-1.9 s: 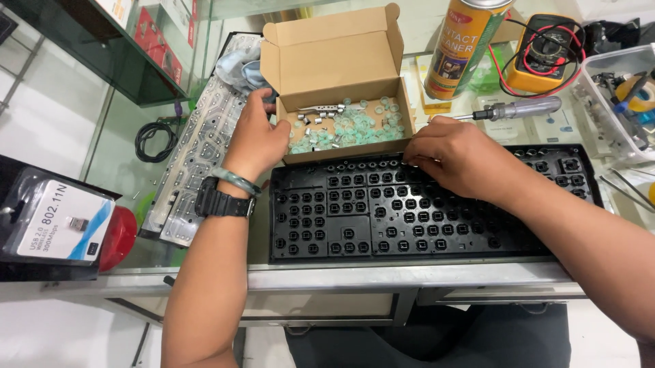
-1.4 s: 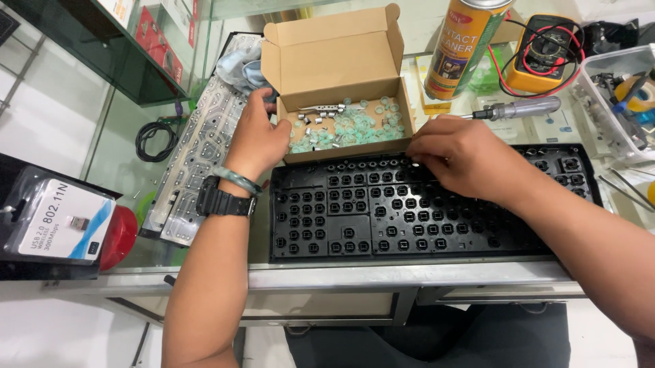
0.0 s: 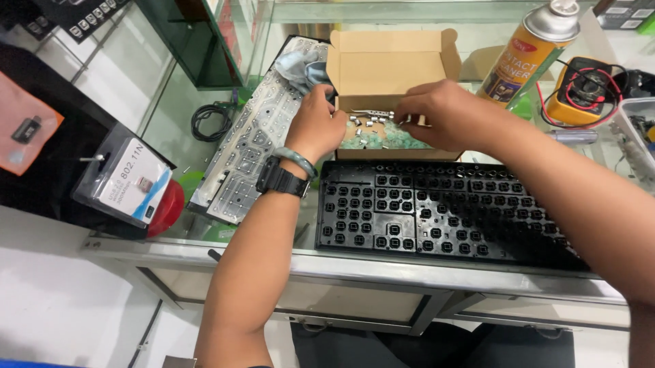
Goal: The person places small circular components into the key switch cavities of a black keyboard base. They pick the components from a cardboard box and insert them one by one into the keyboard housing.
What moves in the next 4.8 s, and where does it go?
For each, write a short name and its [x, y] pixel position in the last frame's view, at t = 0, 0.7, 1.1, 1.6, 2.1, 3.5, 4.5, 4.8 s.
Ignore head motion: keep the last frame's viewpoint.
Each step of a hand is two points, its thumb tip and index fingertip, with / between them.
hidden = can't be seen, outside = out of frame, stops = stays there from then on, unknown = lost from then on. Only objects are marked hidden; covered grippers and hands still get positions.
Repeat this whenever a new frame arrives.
small silver button piece: [398, 123] [461, 167] [451, 120] [446, 127] [461, 153] [458, 172] hidden hidden
right hand: [405, 129]/[402, 126] [468, 169]/[466, 166] [458, 122]/[452, 117] [453, 130]/[446, 127] [467, 154]/[462, 152] [464, 170]/[467, 169] [404, 123]/[406, 123] [364, 112]/[366, 114]

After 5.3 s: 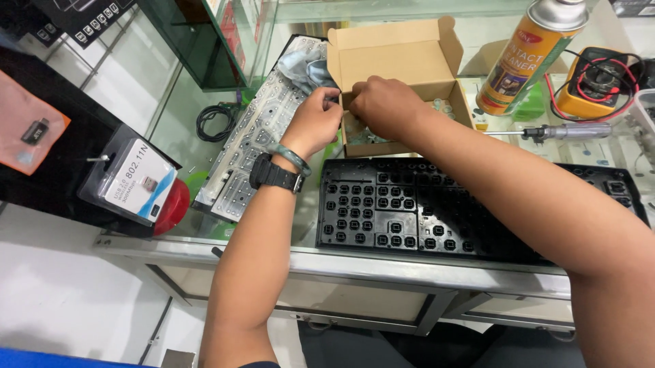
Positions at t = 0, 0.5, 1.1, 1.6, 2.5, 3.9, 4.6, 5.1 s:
small silver button piece: hidden hidden [474, 160] [463, 169] [461, 169] [467, 167] [467, 169] [484, 152]
left hand: [338, 110]/[339, 97] [340, 108]/[342, 94] [348, 121]/[340, 94] [339, 121]/[334, 96] [387, 154]/[394, 134] [361, 120]/[346, 94] [368, 126]/[350, 94] [391, 112]/[365, 71]
right hand: [366, 115]/[366, 112] [450, 129]/[444, 124] [482, 163]/[473, 160] [476, 166]/[471, 169] [470, 167]/[465, 173] [476, 169]/[471, 170] [474, 171]/[471, 171] [487, 156]/[483, 150]

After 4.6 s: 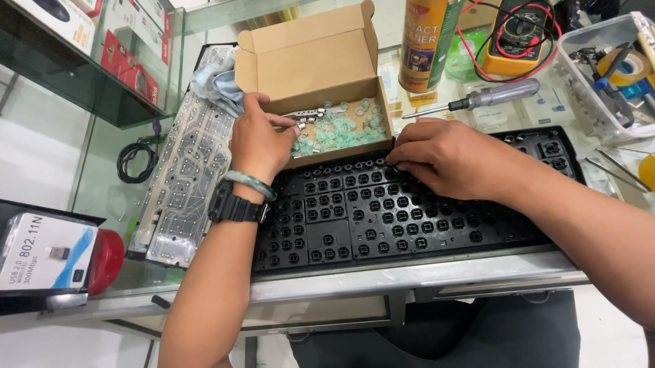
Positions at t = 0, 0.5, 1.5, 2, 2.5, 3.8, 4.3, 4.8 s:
small silver button piece: [391, 163] [400, 144] [395, 147] [399, 156] [399, 156] [399, 157] hidden hidden
left hand: [294, 131]/[267, 102] [294, 121]/[254, 85] [362, 157]/[362, 140] [294, 124]/[294, 116] stops
right hand: [399, 164]/[396, 165] [404, 147]/[397, 142] [397, 149]/[393, 143] [404, 154]/[400, 153] [402, 159]/[398, 154] [407, 156]/[398, 156] [410, 144]/[399, 143] [422, 120]/[414, 118]

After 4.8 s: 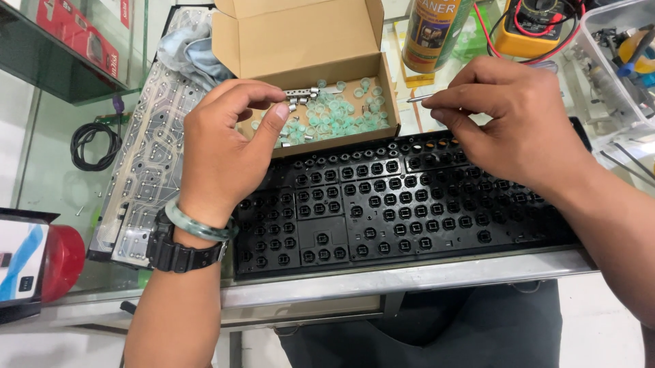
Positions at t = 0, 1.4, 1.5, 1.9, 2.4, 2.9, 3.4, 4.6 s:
small silver button piece: hidden hidden [360, 111] [398, 134] [394, 131] [412, 118] [419, 140] [419, 146]
left hand: [283, 107]/[286, 101] [328, 102]/[330, 80] [360, 116]/[361, 93] [392, 136]/[392, 108] [389, 132]/[389, 106] [360, 131]/[365, 110] [305, 148]/[308, 137] [305, 148]/[309, 140]
right hand: [435, 106]/[426, 104] [424, 118]/[423, 100] [418, 124]/[418, 104] [399, 140]/[400, 122] [399, 134]/[402, 124] [416, 119]/[410, 108] [433, 140]/[419, 134] [428, 140]/[423, 145]

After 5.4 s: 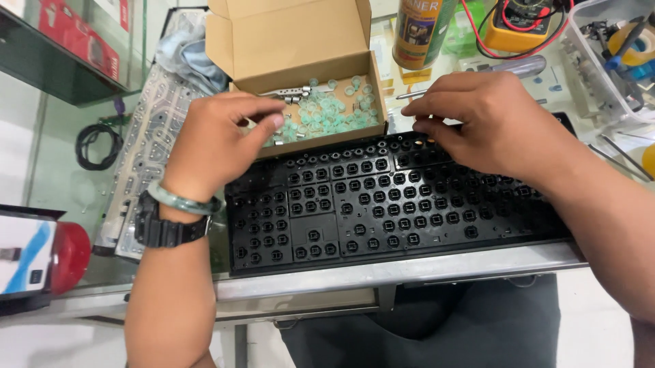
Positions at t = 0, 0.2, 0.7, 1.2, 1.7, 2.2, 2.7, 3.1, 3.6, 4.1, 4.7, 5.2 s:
small silver button piece: hidden hidden hidden hidden [384, 141] [382, 144] [424, 130] [420, 139] [420, 141] [416, 141] hidden hidden
left hand: [281, 121]/[286, 108] [266, 105]/[272, 97] [264, 118]/[276, 109] [269, 108]/[273, 87] [373, 147]/[378, 100] [380, 149]/[379, 99] [293, 139]/[297, 112] [284, 148]/[289, 142] [284, 146]/[290, 141] [285, 147]/[290, 143] [278, 128]/[289, 117] [281, 99]/[292, 95]
right hand: [416, 123]/[408, 114] [421, 119]/[413, 109] [422, 121]/[413, 108] [417, 123]/[411, 111] [391, 144]/[391, 127] [391, 144]/[386, 144] [433, 133]/[418, 130] [427, 141]/[418, 136] [427, 141]/[419, 140] [428, 142]/[415, 139] [426, 121]/[417, 112] [426, 124]/[416, 113]

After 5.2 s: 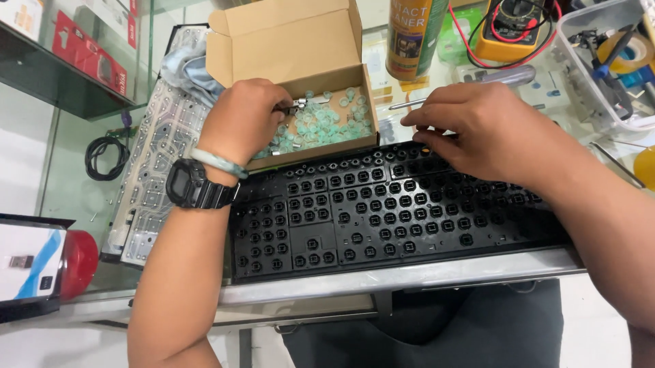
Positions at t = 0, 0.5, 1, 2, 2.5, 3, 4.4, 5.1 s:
small silver button piece: hidden hidden hidden [379, 154] [423, 147] [425, 148] hidden hidden
left hand: [278, 111]/[289, 107] [278, 109]/[286, 111] [269, 108]/[276, 114] [366, 160]/[373, 152] [290, 153]/[298, 144] [294, 156]/[305, 149] [288, 127]/[298, 116] [291, 114]/[294, 104]
right hand: [416, 136]/[406, 125] [414, 137]/[406, 125] [416, 137]/[407, 124] [391, 159]/[387, 154] [427, 145]/[426, 146] [432, 146]/[430, 149] [438, 125]/[424, 122] [430, 135]/[416, 123]

